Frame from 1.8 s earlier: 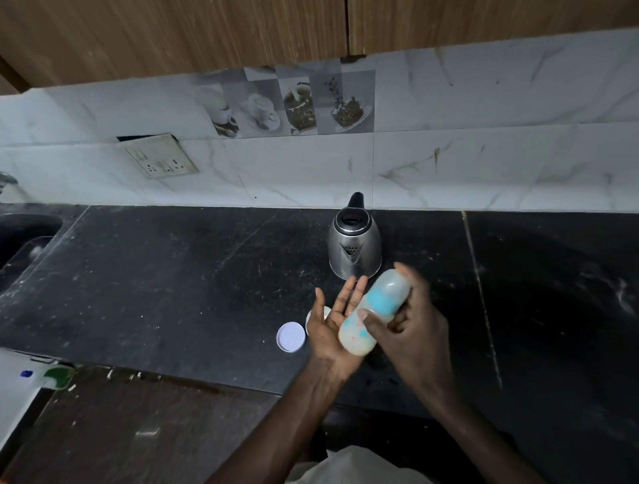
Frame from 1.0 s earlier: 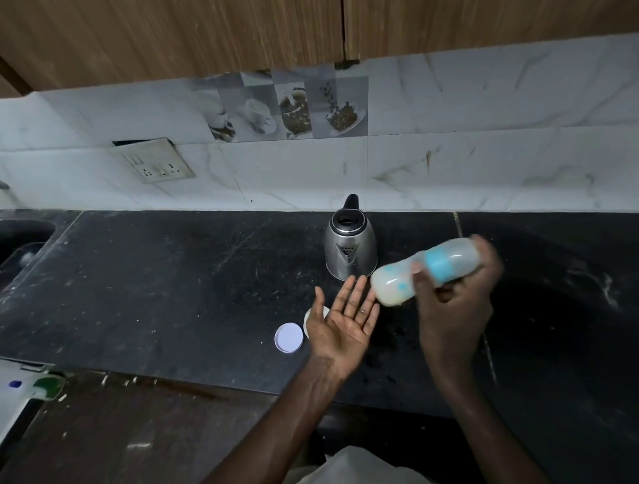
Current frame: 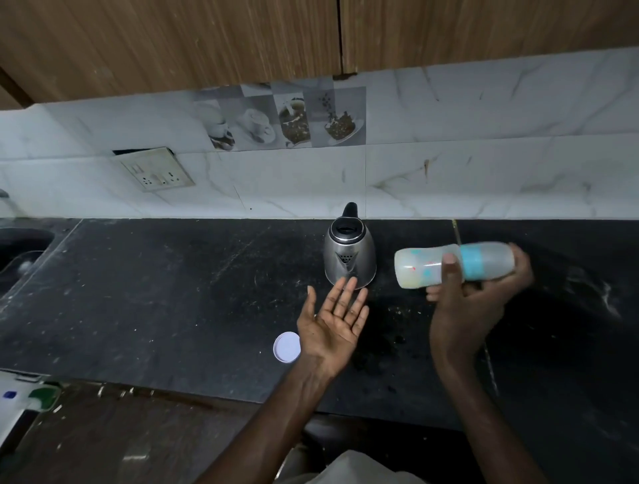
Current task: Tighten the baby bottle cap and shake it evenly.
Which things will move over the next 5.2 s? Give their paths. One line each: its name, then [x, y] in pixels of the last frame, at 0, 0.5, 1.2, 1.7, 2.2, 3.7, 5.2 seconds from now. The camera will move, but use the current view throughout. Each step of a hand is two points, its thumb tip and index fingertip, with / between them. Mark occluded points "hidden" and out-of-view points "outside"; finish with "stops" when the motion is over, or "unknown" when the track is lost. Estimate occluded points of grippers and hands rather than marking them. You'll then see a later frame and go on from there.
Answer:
baby bottle with blue collar: [454, 264] [369, 312] [367, 300] [370, 304] [358, 291] [379, 303] [370, 312]
left hand: [321, 286]/[351, 285] [336, 284]/[367, 286] [339, 286]/[370, 289] [338, 287]/[369, 287] [341, 274]/[384, 286] [335, 286]/[370, 284] [338, 294]/[370, 291]
right hand: [445, 258]/[499, 250] [358, 313]/[393, 271] [362, 297]/[400, 251] [360, 309]/[389, 261] [366, 309]/[365, 238] [368, 318]/[401, 264] [370, 294]/[382, 253]

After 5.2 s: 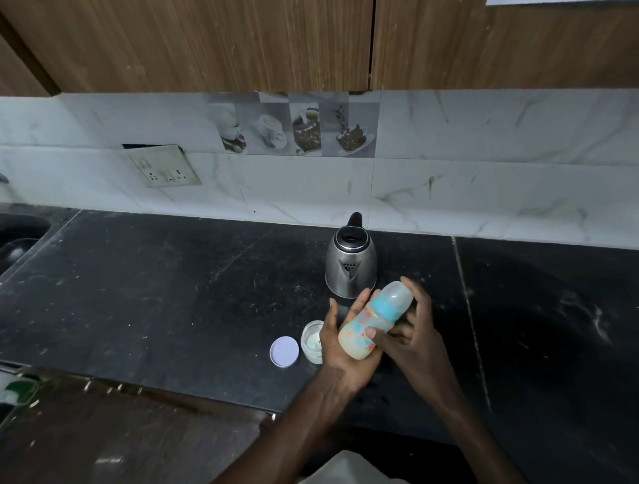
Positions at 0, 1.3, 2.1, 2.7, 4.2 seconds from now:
baby bottle with blue collar: [375, 319] [422, 279] [386, 309] [413, 294] [465, 300]
right hand: [379, 301]/[393, 261] [402, 290]/[458, 241] [375, 317]/[417, 271] [400, 292]/[450, 261] [453, 292]/[499, 290]

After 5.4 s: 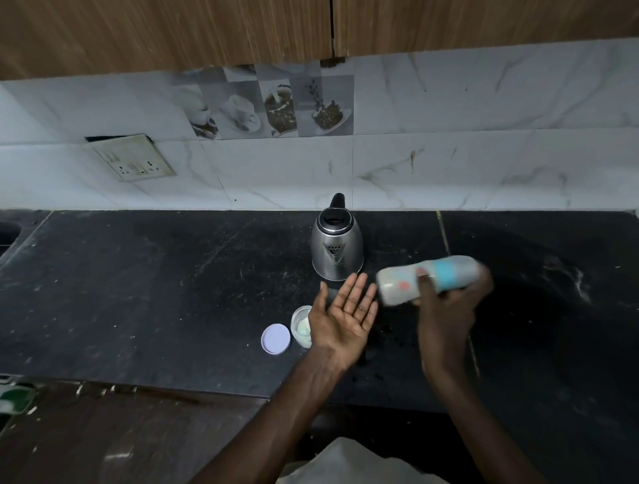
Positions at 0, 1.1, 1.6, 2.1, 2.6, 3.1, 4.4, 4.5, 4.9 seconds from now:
baby bottle with blue collar: [428, 279] [362, 309] [409, 275] [381, 300] [383, 280] [360, 307] [356, 323] [361, 320] [375, 323]
left hand: [333, 282]/[363, 281] [335, 286]/[364, 286] [327, 288]/[358, 287] [337, 282]/[368, 281] [336, 282]/[365, 284] [325, 288]/[355, 288] [330, 302]/[360, 299] [336, 302]/[365, 302] [332, 302]/[364, 303]
right hand: [417, 271]/[464, 258] [358, 323]/[385, 276] [406, 272]/[448, 235] [371, 296]/[412, 262] [372, 290]/[413, 234] [348, 313]/[387, 268] [349, 326]/[380, 290] [355, 322]/[385, 280] [368, 318]/[404, 280]

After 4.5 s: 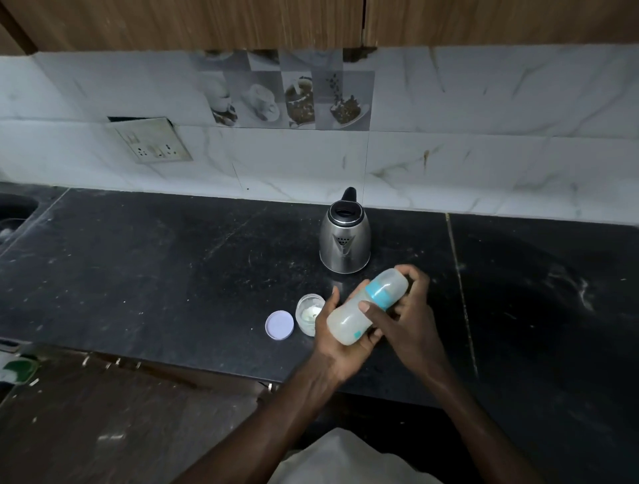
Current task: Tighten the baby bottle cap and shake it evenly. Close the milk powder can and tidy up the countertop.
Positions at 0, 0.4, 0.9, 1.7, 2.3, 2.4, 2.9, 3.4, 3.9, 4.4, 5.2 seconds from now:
baby bottle with blue collar: [367, 306] [381, 310] [440, 251] [379, 301] [380, 305] [379, 304] [369, 308] [359, 310] stops
round pale lavender lid: [280, 324] [280, 324] [280, 324] [280, 324] [280, 324] [280, 324] [280, 324] [280, 324] [280, 324] [287, 323] [312, 291]
left hand: [344, 288]/[372, 291] [340, 288]/[370, 292] [334, 280]/[363, 281] [350, 284]/[374, 289] [349, 294]/[372, 299] [348, 297]/[368, 301] [319, 300]/[321, 286] [296, 312]/[297, 292] [318, 307]/[318, 294] [292, 339]/[292, 303] [325, 305]/[311, 292]
right hand: [362, 306]/[394, 268] [376, 303]/[413, 269] [440, 246]/[490, 231] [367, 311]/[401, 267] [372, 318]/[393, 275] [371, 317]/[392, 275] [358, 318]/[376, 287] [349, 319]/[365, 293] [349, 316]/[367, 295] [353, 324]/[376, 299] [310, 309]/[313, 276]

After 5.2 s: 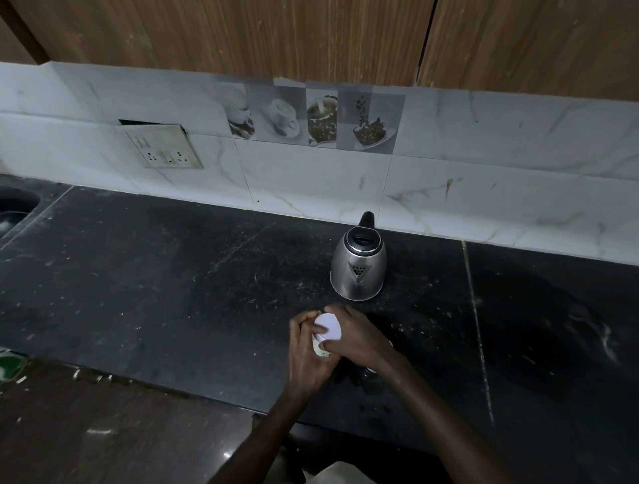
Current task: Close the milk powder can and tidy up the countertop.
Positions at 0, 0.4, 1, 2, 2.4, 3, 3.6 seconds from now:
baby bottle with blue collar: [378, 351] [378, 350] [378, 350] [378, 350] [378, 350] [367, 321] [362, 302]
small milk powder jar: [323, 345] [318, 355] [322, 356] [326, 338] [330, 318] [333, 307] [334, 307]
round pale lavender lid: [326, 327] [320, 344] [320, 343] [327, 327] [332, 307] [336, 296] [335, 296]
left hand: [340, 344]/[324, 327] [338, 374]/[304, 317] [338, 368]/[314, 327] [336, 356]/[315, 315] [338, 334]/[324, 300] [334, 324]/[325, 291] [335, 323]/[323, 289]
right hand: [323, 346]/[326, 308] [329, 363]/[314, 326] [311, 343]/[329, 324] [379, 350]/[390, 317] [371, 382]/[394, 352] [361, 339]/[380, 324] [356, 319]/[373, 305]

